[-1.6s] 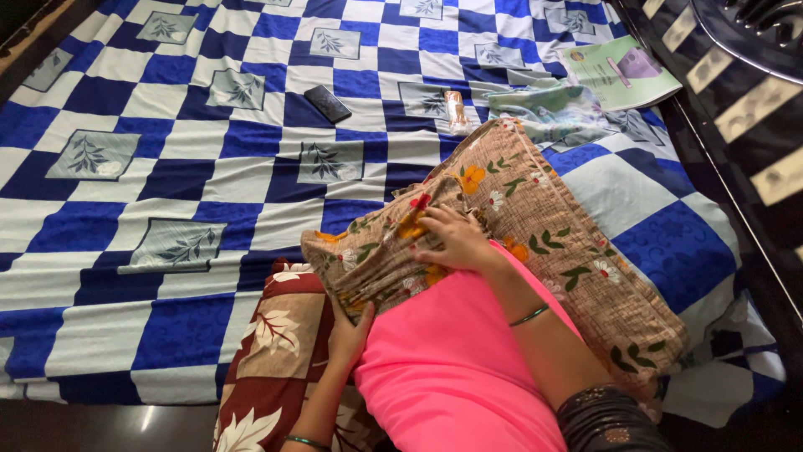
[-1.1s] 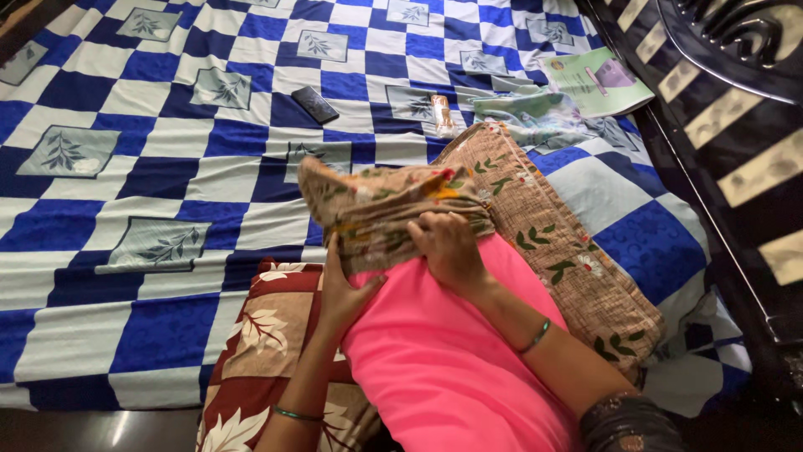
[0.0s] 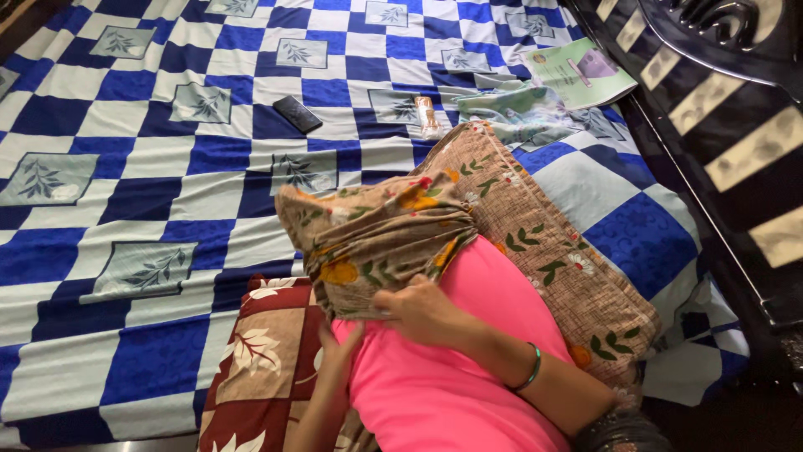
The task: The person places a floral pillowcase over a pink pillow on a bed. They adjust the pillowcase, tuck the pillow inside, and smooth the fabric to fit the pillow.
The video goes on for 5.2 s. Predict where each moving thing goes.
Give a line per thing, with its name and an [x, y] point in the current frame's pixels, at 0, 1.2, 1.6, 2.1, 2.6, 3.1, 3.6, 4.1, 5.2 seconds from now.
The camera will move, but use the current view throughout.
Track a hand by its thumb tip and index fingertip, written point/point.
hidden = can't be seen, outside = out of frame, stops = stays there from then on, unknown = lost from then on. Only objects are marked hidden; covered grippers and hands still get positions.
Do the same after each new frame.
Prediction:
pink pillow: [454, 358] [383, 338] [388, 338] [387, 335] [387, 341] stops
brown floral pillowcase: [379, 239] [381, 216] [386, 215] [383, 217] [384, 222] stops
left hand: [360, 320]/[330, 306] [463, 277]/[423, 243] [450, 270]/[414, 233] [442, 264]/[427, 246] [435, 254]/[429, 236] [431, 251]/[434, 242] [428, 253]/[430, 230] [423, 254]/[424, 244] [426, 254]/[426, 243]
right hand: [383, 321]/[381, 309] [446, 232]/[441, 230] [452, 249]/[450, 251] [451, 243]/[445, 236] [439, 248]/[444, 232] [444, 246]/[442, 243] [437, 245]/[440, 232] [434, 259]/[431, 234] [440, 253]/[445, 247]

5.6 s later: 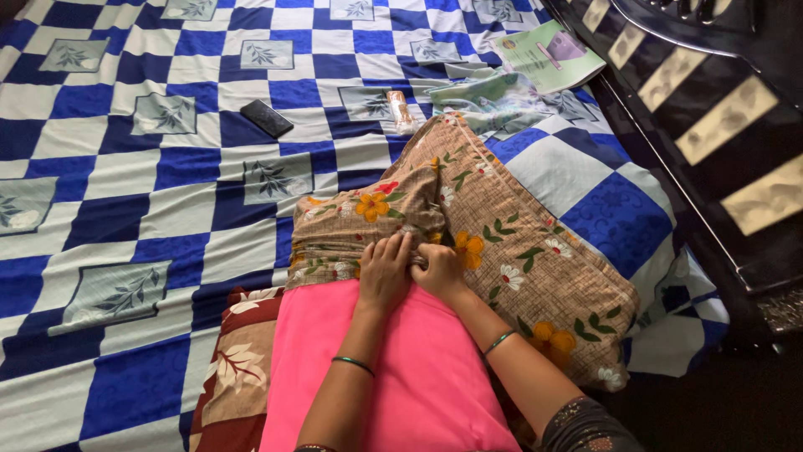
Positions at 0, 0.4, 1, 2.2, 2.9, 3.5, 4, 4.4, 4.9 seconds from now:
pink pillow: [374, 349] [378, 346] [373, 348] [380, 347] [371, 342] [377, 323] [411, 320] [427, 320] [431, 318]
brown floral pillowcase: [366, 226] [364, 223] [359, 228] [363, 227] [363, 218] [346, 152] [346, 157] [367, 166] [371, 163]
left hand: [407, 260]/[407, 233] [405, 254]/[405, 251] [356, 248]/[353, 237] [301, 278]/[278, 269] [290, 292]/[291, 271] [348, 285]/[354, 239] [393, 224]/[345, 192] [441, 229]/[390, 189] [446, 230]/[382, 185]
right hand: [414, 262]/[420, 258] [426, 245]/[420, 233] [406, 266]/[420, 248] [351, 282]/[356, 284] [293, 269]/[291, 240] [376, 165]/[364, 146] [378, 186]/[361, 175] [386, 171]/[393, 171] [394, 183]/[405, 187]

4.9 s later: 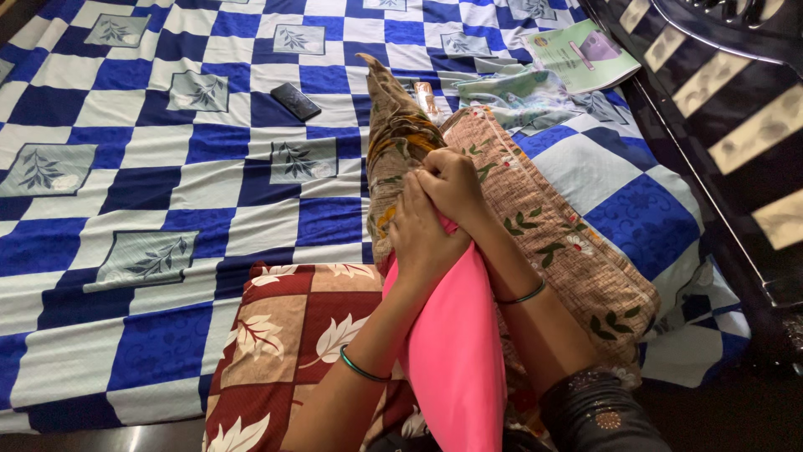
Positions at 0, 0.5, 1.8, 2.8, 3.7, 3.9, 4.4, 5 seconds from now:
brown floral pillowcase: [399, 148] [404, 146] [409, 149] [415, 151] [411, 148] [415, 150] [407, 149] [404, 153]
left hand: [469, 219]/[409, 171] [467, 219]/[423, 183] [463, 216]/[431, 193] [469, 220]/[432, 182] [462, 214]/[416, 183] [461, 219]/[428, 211] [456, 217]/[406, 176] [450, 220]/[428, 211]
right hand: [420, 170]/[430, 174] [422, 166]/[425, 161] [426, 169]/[432, 169] [434, 165]/[444, 177] [430, 170]/[437, 172] [422, 175]/[438, 179] [422, 182]/[428, 182] [433, 194]/[455, 174]

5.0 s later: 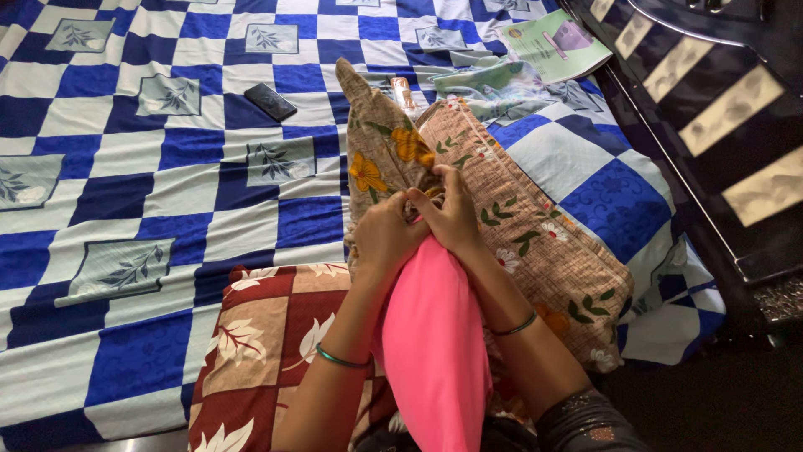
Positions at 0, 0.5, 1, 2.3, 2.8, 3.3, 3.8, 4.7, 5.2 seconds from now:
pink pillow: [430, 304] [425, 300] [425, 299] [434, 290] [409, 292] [376, 305] [343, 326] [323, 330] [320, 320]
brown floral pillowcase: [383, 151] [378, 159] [374, 163] [375, 171] [345, 179] [321, 198] [323, 223] [294, 233] [282, 227]
left hand: [432, 217]/[410, 208] [417, 215]/[381, 187] [399, 234]/[382, 202] [458, 278]/[420, 218] [404, 252]/[353, 204] [337, 266]/[313, 222] [291, 292]/[279, 253] [389, 268]/[345, 251] [348, 268]/[317, 238]
right hand: [413, 191]/[435, 170] [414, 210]/[426, 195] [432, 211]/[425, 192] [447, 185]/[443, 191] [390, 208]/[389, 196] [371, 222]/[370, 215] [345, 282]/[346, 265] [391, 269]/[378, 254] [362, 234]/[370, 218]

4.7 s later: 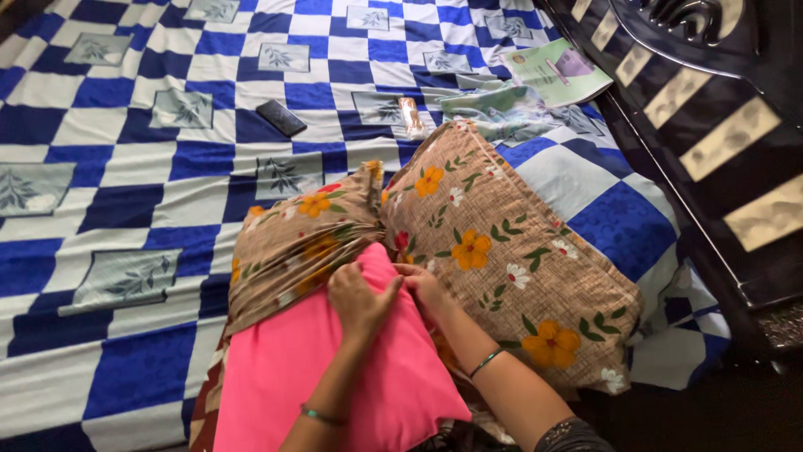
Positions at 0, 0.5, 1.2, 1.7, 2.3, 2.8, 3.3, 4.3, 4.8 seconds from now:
left hand: [400, 280]/[356, 263] [360, 280]/[329, 250] [367, 281]/[343, 261] [384, 291]/[359, 265] [386, 291]/[369, 279] [392, 292]/[376, 280] stops
right hand: [400, 282]/[387, 267] [373, 248]/[381, 232] [382, 283]/[386, 278] [388, 258]/[393, 265] [389, 242]/[388, 250] [400, 271]/[401, 274] [392, 255]/[395, 261] [394, 255]/[395, 258] [391, 243]/[391, 240]

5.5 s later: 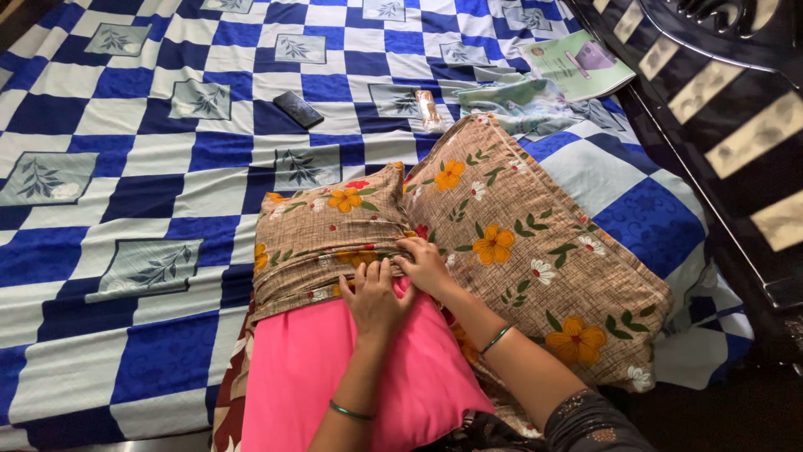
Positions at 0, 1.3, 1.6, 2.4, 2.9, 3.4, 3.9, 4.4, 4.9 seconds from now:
left hand: [413, 282]/[384, 258] [401, 276]/[385, 256] [404, 277]/[386, 276] [392, 273]/[390, 254] [400, 282]/[390, 282] [398, 285]/[386, 261] [315, 276]/[317, 270] [277, 298]/[280, 281] [294, 311]/[279, 298]
right hand: [398, 259]/[400, 244] [417, 280]/[411, 276] [416, 272]/[409, 258] [420, 274]/[412, 272] [413, 285]/[409, 267] [407, 291]/[405, 281] [411, 286]/[408, 283] [417, 277]/[414, 265] [390, 282]/[383, 275]

